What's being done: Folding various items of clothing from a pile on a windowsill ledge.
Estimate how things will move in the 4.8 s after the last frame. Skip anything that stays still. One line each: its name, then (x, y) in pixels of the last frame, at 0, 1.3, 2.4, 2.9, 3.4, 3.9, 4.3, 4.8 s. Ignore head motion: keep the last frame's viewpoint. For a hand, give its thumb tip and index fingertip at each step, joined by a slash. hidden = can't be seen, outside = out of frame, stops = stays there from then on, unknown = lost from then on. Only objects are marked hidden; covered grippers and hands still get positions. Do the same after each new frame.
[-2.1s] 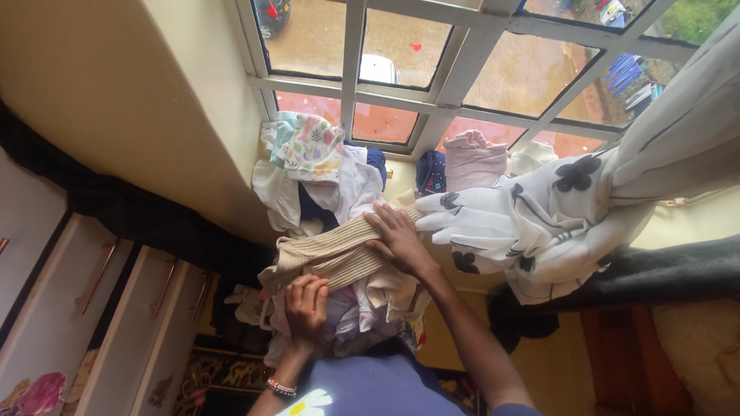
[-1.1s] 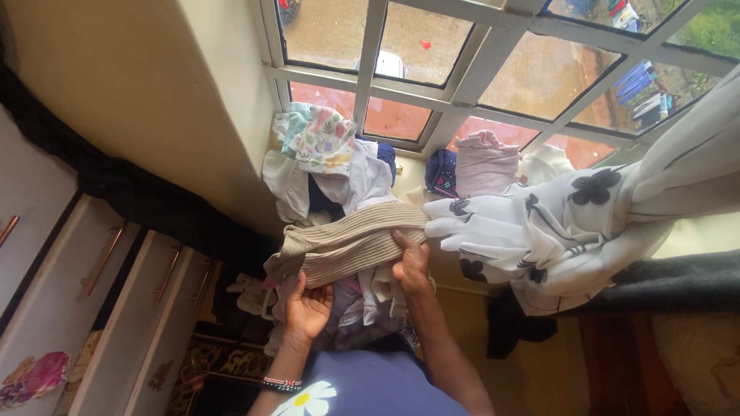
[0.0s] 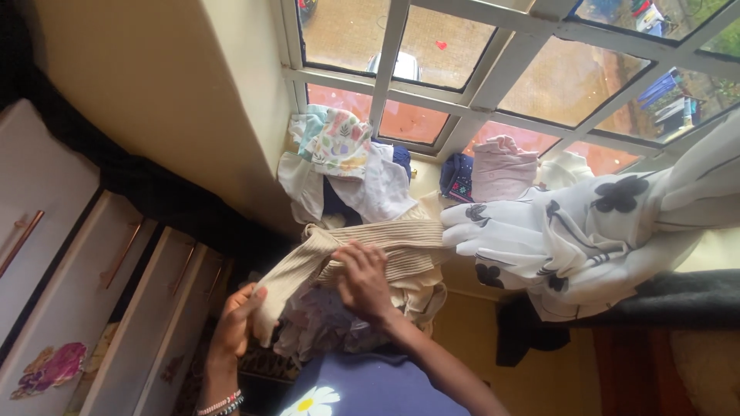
beige ribbed knit garment: (353, 248) (370, 254) (378, 247) (368, 247) (375, 247) (357, 249) (355, 245) (361, 254)
left hand: (262, 290)/(273, 291) (336, 234)/(330, 232) (391, 276)/(379, 227) (400, 278)/(383, 229) (376, 273)/(385, 234) (377, 263)/(386, 232) (329, 241)/(374, 238) (350, 252)/(346, 245)
right hand: (342, 278)/(341, 247) (414, 216)/(413, 219) (449, 241)/(449, 229) (434, 241)/(422, 231) (413, 250)/(421, 242) (400, 233)/(412, 209) (373, 275)/(371, 251) (389, 242)/(403, 227)

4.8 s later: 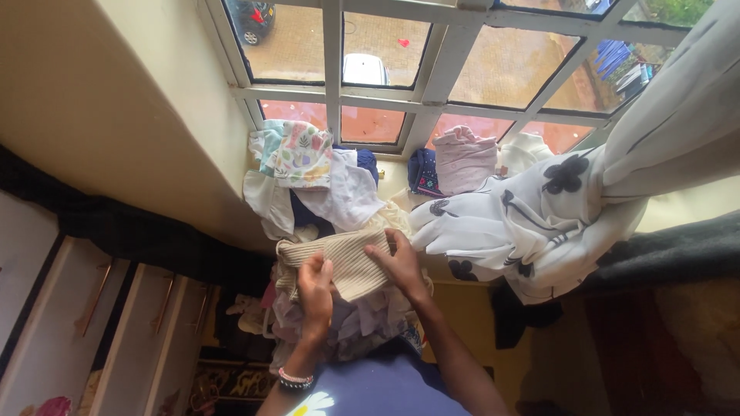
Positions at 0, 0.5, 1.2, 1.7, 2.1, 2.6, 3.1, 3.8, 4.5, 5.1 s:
beige ribbed knit garment: (342, 262) (355, 263) (351, 262) (334, 264) (334, 261) (354, 250) (343, 264) (326, 276) (360, 265) (362, 267)
left hand: (330, 262)/(327, 255) (359, 243)/(355, 242) (359, 240)/(351, 234) (370, 264)/(351, 233) (367, 259)/(351, 230) (344, 277)/(348, 255) (310, 274)/(313, 263) (297, 292)/(328, 275) (358, 276)/(338, 241) (346, 258)/(326, 241)
right hand: (368, 247)/(382, 231) (381, 249)/(388, 239) (362, 282)/(356, 281) (387, 265)/(391, 269) (364, 262)/(379, 243) (391, 243)/(410, 223) (377, 259)/(386, 230) (321, 317)/(346, 275) (376, 260)/(359, 236) (378, 267)/(383, 240)

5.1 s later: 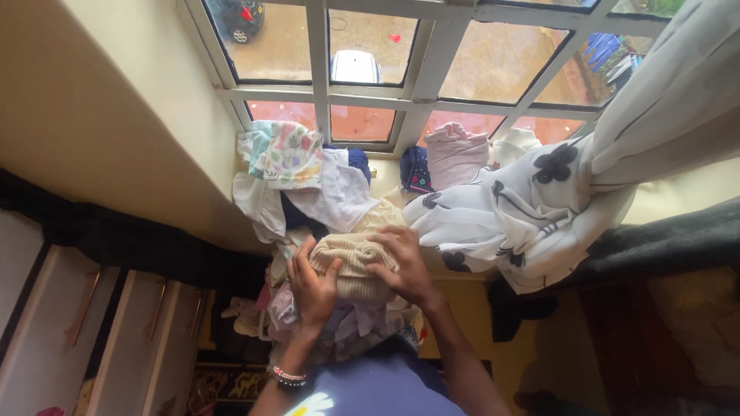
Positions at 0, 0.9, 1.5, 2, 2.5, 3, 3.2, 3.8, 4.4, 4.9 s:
beige ribbed knit garment: (353, 265) (359, 263) (348, 259) (356, 263) (356, 264) (347, 265) (348, 264) (355, 261) (410, 169) (632, 128)
left hand: (336, 256)/(315, 241) (342, 250)/(328, 236) (324, 242)/(315, 236) (319, 242)/(313, 240) (312, 247)/(306, 242) (306, 250)/(305, 247) (307, 250)/(305, 246) (329, 243)/(320, 243) (310, 242)/(329, 233) (361, 255)/(365, 249)
right hand: (368, 265)/(373, 237) (368, 264)/(380, 244) (365, 222)/(370, 222) (399, 233)/(394, 241) (384, 252)/(382, 245) (376, 264)/(378, 261) (385, 253)/(379, 250) (363, 249)/(390, 231) (427, 170)/(427, 151) (663, 131)/(651, 128)

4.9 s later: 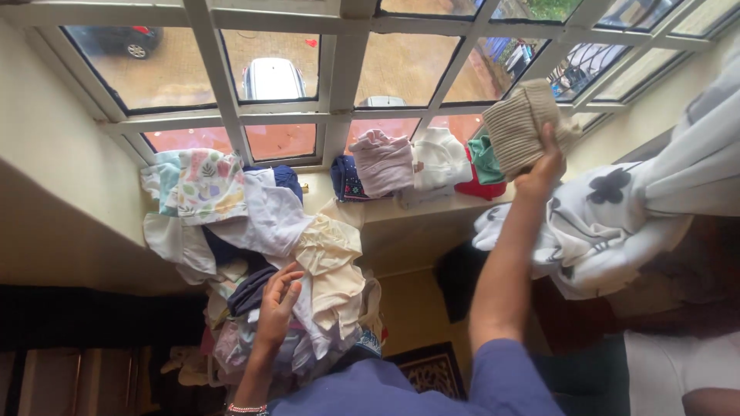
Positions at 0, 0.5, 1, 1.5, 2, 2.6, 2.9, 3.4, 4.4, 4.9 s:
beige ribbed knit garment: (521, 128) (439, 161) (431, 164) stops
cream baby pants: (331, 268) (331, 268) (331, 268) (335, 295) (301, 329) (328, 280) (297, 285) (327, 284) (310, 311) (292, 396)
left hand: (299, 285)/(302, 277) (290, 286)/(298, 280) (294, 283)/(303, 277) (245, 307)/(254, 298) (263, 321)/(290, 300) (295, 339)/(302, 339) (198, 309)/(215, 316) (343, 337)/(310, 297) (297, 346)/(298, 329) (216, 386)/(230, 352)
right hand: (549, 124)/(541, 121) (445, 143)/(461, 139) (434, 135)/(440, 132) (301, 261)/(306, 239) (318, 260)/(300, 257) (371, 230)/(351, 226) (396, 225)/(387, 211) (360, 220)/(345, 209) (328, 343)/(326, 301) (333, 329)/(332, 299)

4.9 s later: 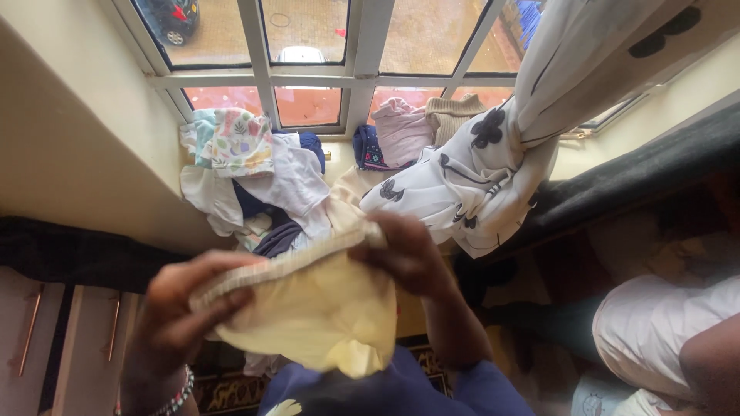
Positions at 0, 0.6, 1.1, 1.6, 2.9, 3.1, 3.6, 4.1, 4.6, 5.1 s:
cream baby pants: (314, 303) (312, 238) (307, 235) (318, 238) (300, 251) (300, 252) (302, 256) stops
left hand: (247, 290)/(260, 264) (261, 209)/(265, 211) (239, 195)/(245, 195) (289, 167)/(275, 161) (219, 220)/(229, 228) (227, 223)/(238, 228) (226, 223)/(232, 235) (225, 222)/(235, 227) (227, 223)/(239, 228) (224, 222)/(231, 229)
right hand: (354, 256)/(354, 231) (321, 264)/(329, 261) (339, 315)/(339, 307) (360, 283)/(368, 283) (386, 231)/(384, 242) (370, 225)/(368, 231) (385, 223)/(380, 220) (399, 226)/(393, 220) (381, 239)/(376, 234) (394, 233)/(384, 238)

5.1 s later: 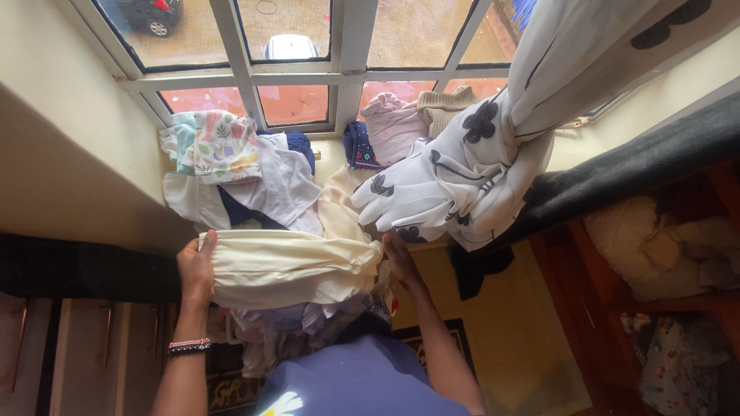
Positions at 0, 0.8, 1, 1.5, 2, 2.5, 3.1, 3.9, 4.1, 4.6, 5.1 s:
cream baby pants: (294, 268) (296, 265) (293, 266) (297, 266) (306, 269) (292, 262) (302, 244) stops
left hand: (211, 232)/(219, 238) (212, 232)/(220, 237) (223, 242)/(228, 240) (225, 255)/(226, 244) (243, 279)/(250, 272) (206, 316)/(212, 263) (223, 239)/(233, 244) (223, 230)/(225, 233) (226, 232)/(227, 241) (226, 234)/(236, 239) (225, 227)/(234, 237)
right hand: (386, 236)/(377, 240) (377, 229)/(375, 221) (364, 247)/(365, 235) (384, 246)/(386, 231) (366, 284)/(367, 276) (378, 282)/(377, 266) (399, 232)/(394, 225) (385, 234)/(385, 223) (390, 230)/(386, 226) (380, 258)/(381, 240) (374, 234)/(373, 222)

